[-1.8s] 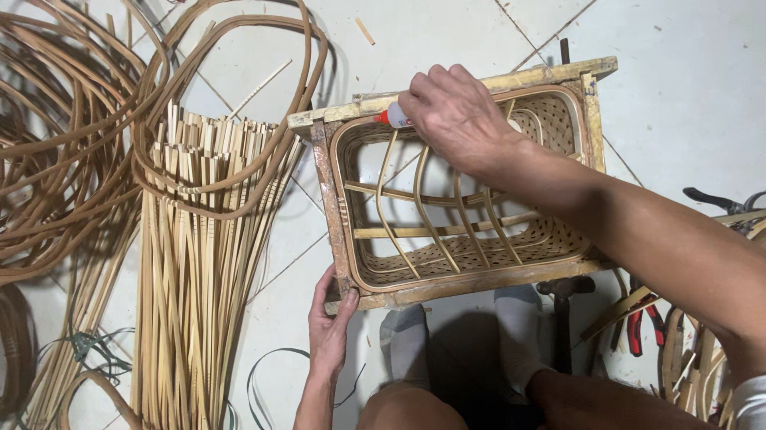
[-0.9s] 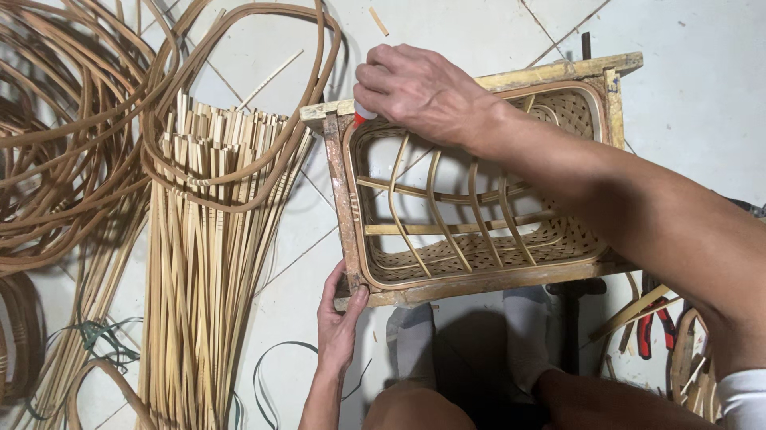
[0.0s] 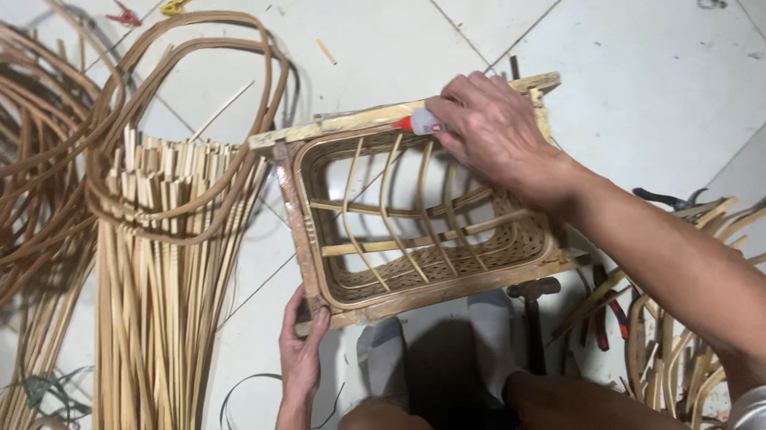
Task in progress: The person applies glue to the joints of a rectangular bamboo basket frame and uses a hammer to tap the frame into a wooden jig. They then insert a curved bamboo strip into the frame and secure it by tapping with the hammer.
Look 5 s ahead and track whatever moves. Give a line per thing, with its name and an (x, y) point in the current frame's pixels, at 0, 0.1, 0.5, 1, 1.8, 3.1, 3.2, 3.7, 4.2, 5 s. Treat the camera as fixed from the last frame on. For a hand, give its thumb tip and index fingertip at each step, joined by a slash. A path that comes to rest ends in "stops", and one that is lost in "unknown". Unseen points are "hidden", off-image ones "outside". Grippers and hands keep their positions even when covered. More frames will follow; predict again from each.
glue bottle with red nozzle: (420, 122) (431, 123) (440, 124) (546, 116) (612, 182) (600, 250) (590, 246) (580, 258) (586, 280) (587, 297)
wooden jig with woven bamboo basket: (419, 209) (416, 209) (414, 212) (397, 211) (383, 215) (385, 209) (385, 206) (383, 210) (382, 202) (392, 194)
left hand: (328, 313)/(309, 285) (326, 315)/(308, 288) (323, 316)/(305, 290) (309, 316)/(290, 291) (300, 319)/(285, 292) (310, 318)/(295, 291) (310, 318)/(292, 291) (308, 317)/(291, 291) (308, 316)/(290, 289) (330, 323)/(278, 307)
right hand: (437, 130)/(428, 103) (448, 139)/(440, 111) (459, 135)/(452, 113) (550, 128)/(546, 102) (590, 201)/(575, 193) (579, 244)/(568, 252) (574, 247)/(564, 255) (567, 253)/(560, 264) (570, 278)/(561, 281) (582, 316)/(580, 280)

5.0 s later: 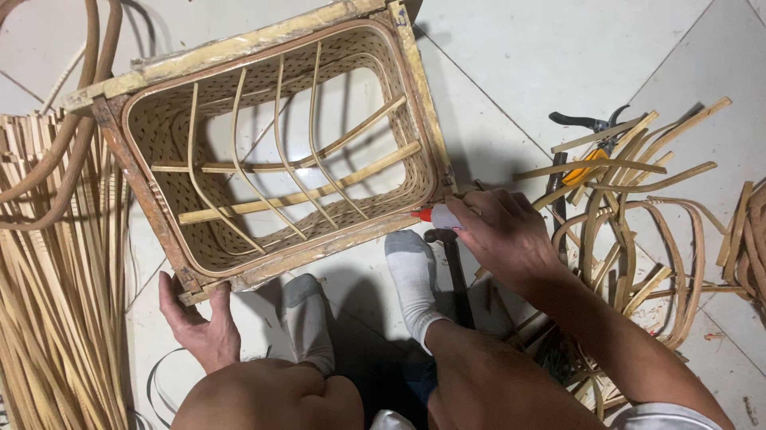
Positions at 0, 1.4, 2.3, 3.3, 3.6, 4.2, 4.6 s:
glue bottle with red nozzle: (443, 216) (373, 232) (284, 258) (532, 97) (541, 97) stops
wooden jig with woven bamboo basket: (275, 143) (290, 146) (296, 146) (328, 172) (329, 162) (412, 115) (406, 148)
rounded rattan hoop: (42, 107) (42, 107) (42, 107) (42, 107) (42, 107) outside (1, 208)
left hand: (223, 286)/(162, 277) (233, 285)/(148, 284) (233, 287)/(157, 284) (106, 105)/(163, 156) (138, 108)/(170, 122) (10, 174)/(46, 124) (115, 211)/(130, 164)
right hand: (462, 238)/(451, 202) (410, 244)/(399, 217) (329, 268)/(318, 243) (507, 120)/(535, 107) (468, 82)/(435, 102) (740, 36)/outside (643, 68)/(605, 45)

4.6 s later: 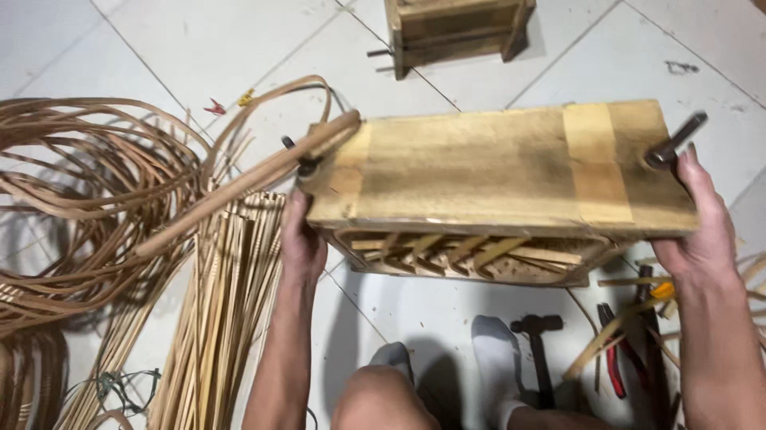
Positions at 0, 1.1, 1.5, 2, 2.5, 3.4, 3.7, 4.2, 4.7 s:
wooden jig with woven bamboo basket: (491, 191) (448, 223) (459, 226) (469, 232) (437, 213) (463, 181) (440, 200) (465, 192) (448, 193)
rounded rattan hoop: (245, 182) outside (38, 84) (61, 104) (161, 62) (161, 62) (161, 62) (161, 62) hidden
left hand: (299, 194)/(311, 177) outside (148, 138)/(142, 128) (125, 107)/(147, 121) (230, 194)/(281, 207) (321, 84)/(342, 107) (302, 121)/(328, 133) (436, 227)/(384, 197) (404, 242)/(368, 207)
right hand: (690, 156)/(660, 143) (601, 195)/(578, 199) (608, 200)/(595, 203) (622, 207)/(603, 206) (601, 196)/(580, 192) (581, 280)/(574, 277) (452, 349)/(456, 331) (441, 337)/(450, 336) (536, 297)/(535, 280)

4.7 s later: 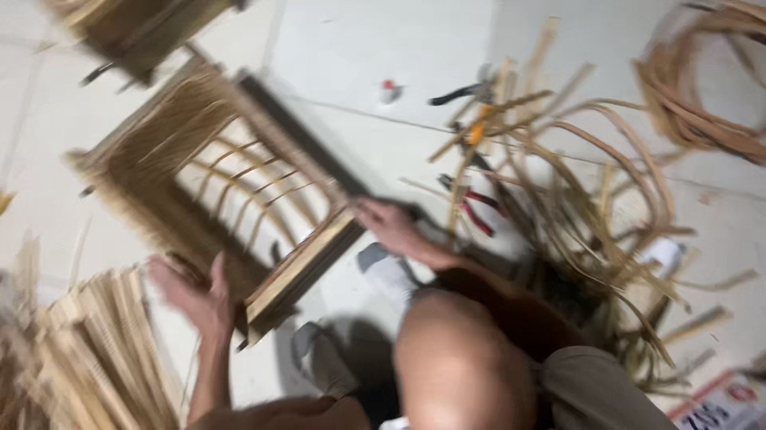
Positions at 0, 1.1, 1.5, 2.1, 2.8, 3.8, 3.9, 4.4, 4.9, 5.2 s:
wooden jig with woven bamboo basket: (218, 191) (261, 194) (261, 193) (229, 193) (232, 184) (228, 199) (227, 196) (217, 204) (222, 212) (227, 206)
knife with dark blade and wooden handle: hidden (533, 182) (527, 179) (470, 193) (297, 224) (332, 220) (334, 224) (331, 217) (316, 222) (301, 248)
left hand: (220, 257)/(153, 256) (317, 265)/(300, 241) (319, 262)/(300, 239) (319, 253)/(300, 233) (336, 246)/(321, 215) (331, 251)/(319, 230) (333, 254)/(319, 229) (333, 252)/(319, 224) (333, 254)/(324, 226) (205, 290)/(185, 279)
right hand: (361, 216)/(357, 202) (526, 203)/(531, 201) (524, 199)/(529, 193) (493, 192)/(482, 177) (359, 219)/(350, 214) (368, 213)/(377, 215) (363, 213)/(371, 218) (359, 239)/(362, 221) (339, 220)/(356, 229) (348, 270)/(323, 246)

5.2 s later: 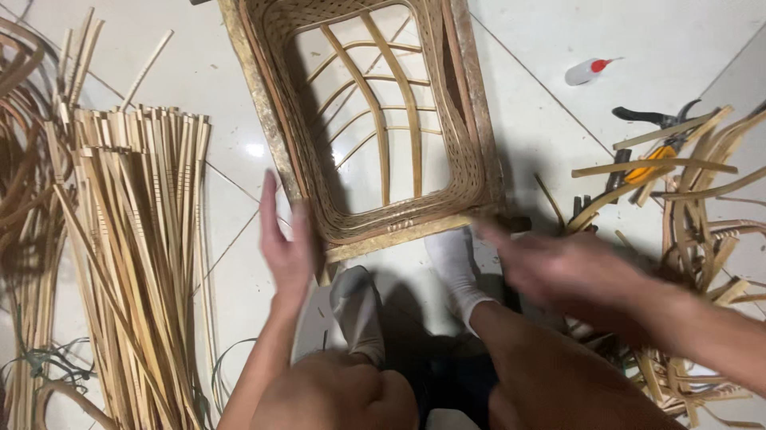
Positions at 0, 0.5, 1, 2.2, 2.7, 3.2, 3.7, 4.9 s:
wooden jig with woven bamboo basket: (365, 113) (371, 114) (366, 112) (360, 96) (369, 100) (365, 126) (361, 116) (362, 132)
knife with dark blade and wooden handle: (539, 263) (401, 275) (399, 277) (230, 73) (223, 36) outside outside outside
left hand: (301, 203)/(271, 173) (322, 234)/(296, 204) (328, 231)/(293, 200) (342, 197)/(293, 163) (337, 191)/(296, 161) (321, 130)/(249, 84) (291, 115)/(244, 85) (383, 5)/outside
right hand: (500, 276)/(473, 229) (375, 287)/(366, 254) (392, 297)/(375, 256) (287, 132)/(289, 108) (289, 56)/(284, 44) outside outside outside

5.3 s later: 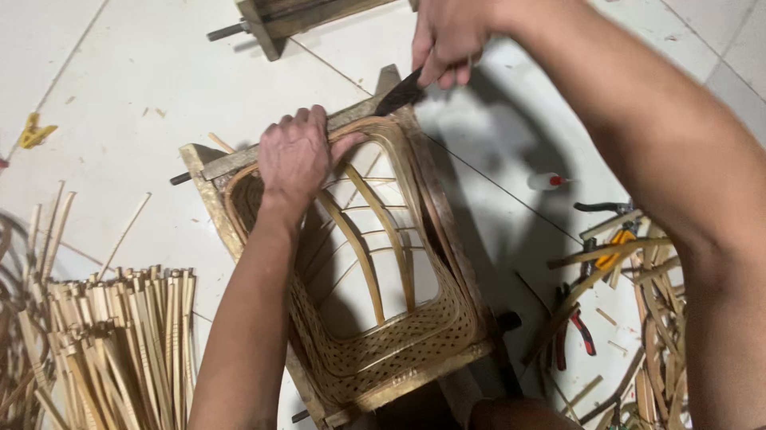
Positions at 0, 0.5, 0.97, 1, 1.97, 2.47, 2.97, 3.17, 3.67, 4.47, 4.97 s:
wooden jig with woven bamboo basket: (347, 257) (349, 252) (355, 260) (357, 262) (360, 257) (354, 262) (355, 263) (351, 261) (327, 250) (325, 243) (321, 242)
knife with dark blade and wooden handle: (425, 78) (469, 184) (297, 75) (293, 77) (187, 169) (175, 171) (324, 231) (382, 254) (523, 309) (495, 253) (506, 297)
left hand: (366, 141)/(312, 136) (282, 234)/(199, 212) (283, 247)/(233, 219) (283, 247)/(238, 218) (303, 283)/(268, 249) (307, 280)/(267, 246) (307, 286)/(254, 255) (293, 286)/(248, 256) (420, 244)/(419, 211) (433, 246)/(410, 216) (440, 252)/(419, 213)
right hand: (426, 77)/(425, 76) (395, 174)/(354, 176) (273, 117)/(282, 116) (270, 115)/(278, 113) (248, 217)/(251, 196) (236, 216)/(239, 199) (248, 192)/(265, 173) (426, 191)/(436, 187) (483, 275)/(478, 276) (446, 242)/(461, 256) (460, 269)/(470, 290)

